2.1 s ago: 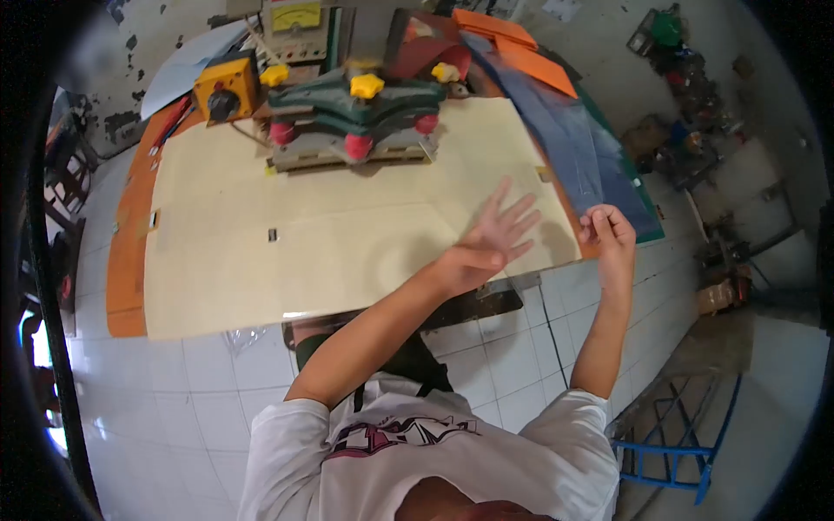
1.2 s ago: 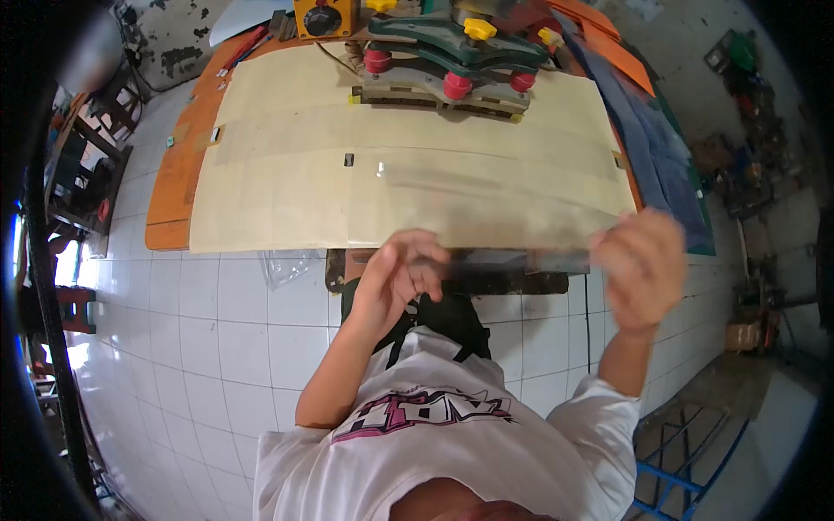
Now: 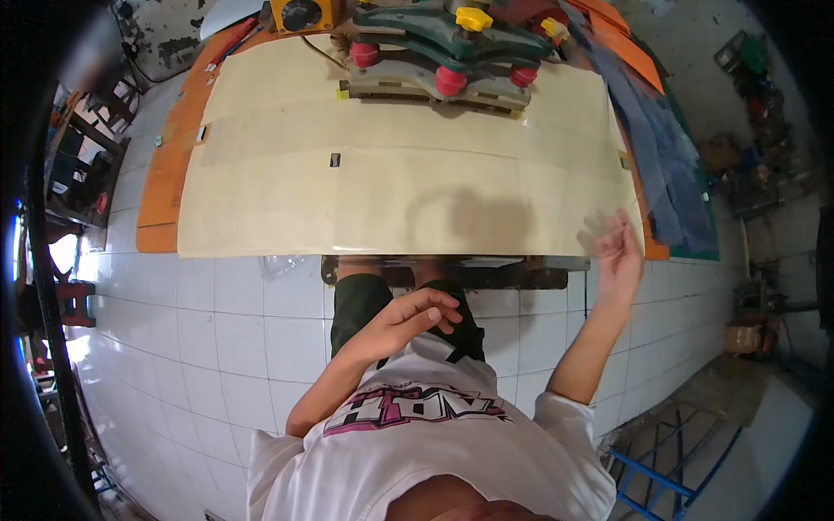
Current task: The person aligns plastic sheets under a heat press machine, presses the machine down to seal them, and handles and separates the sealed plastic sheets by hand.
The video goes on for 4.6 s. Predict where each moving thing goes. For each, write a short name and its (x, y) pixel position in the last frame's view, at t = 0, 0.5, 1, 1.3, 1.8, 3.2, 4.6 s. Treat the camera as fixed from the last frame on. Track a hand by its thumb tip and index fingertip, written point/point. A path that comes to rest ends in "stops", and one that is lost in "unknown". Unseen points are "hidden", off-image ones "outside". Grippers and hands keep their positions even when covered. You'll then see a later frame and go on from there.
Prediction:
clear plastic sheet: (521, 247) (468, 265) (436, 267) (459, 271) (523, 233) (423, 193) (420, 171)
left hand: (439, 310)/(454, 306) (441, 296)/(452, 299) (384, 272)/(398, 293) (397, 291)/(410, 306) (413, 295)/(423, 295) (354, 129)/(361, 114) (350, 124)/(355, 110)
right hand: (632, 227)/(620, 211) (505, 288)/(496, 273) (494, 261)/(482, 250) (532, 254)/(529, 240) (625, 277)/(620, 243) (451, 267)/(443, 258) (507, 122)/(501, 120)

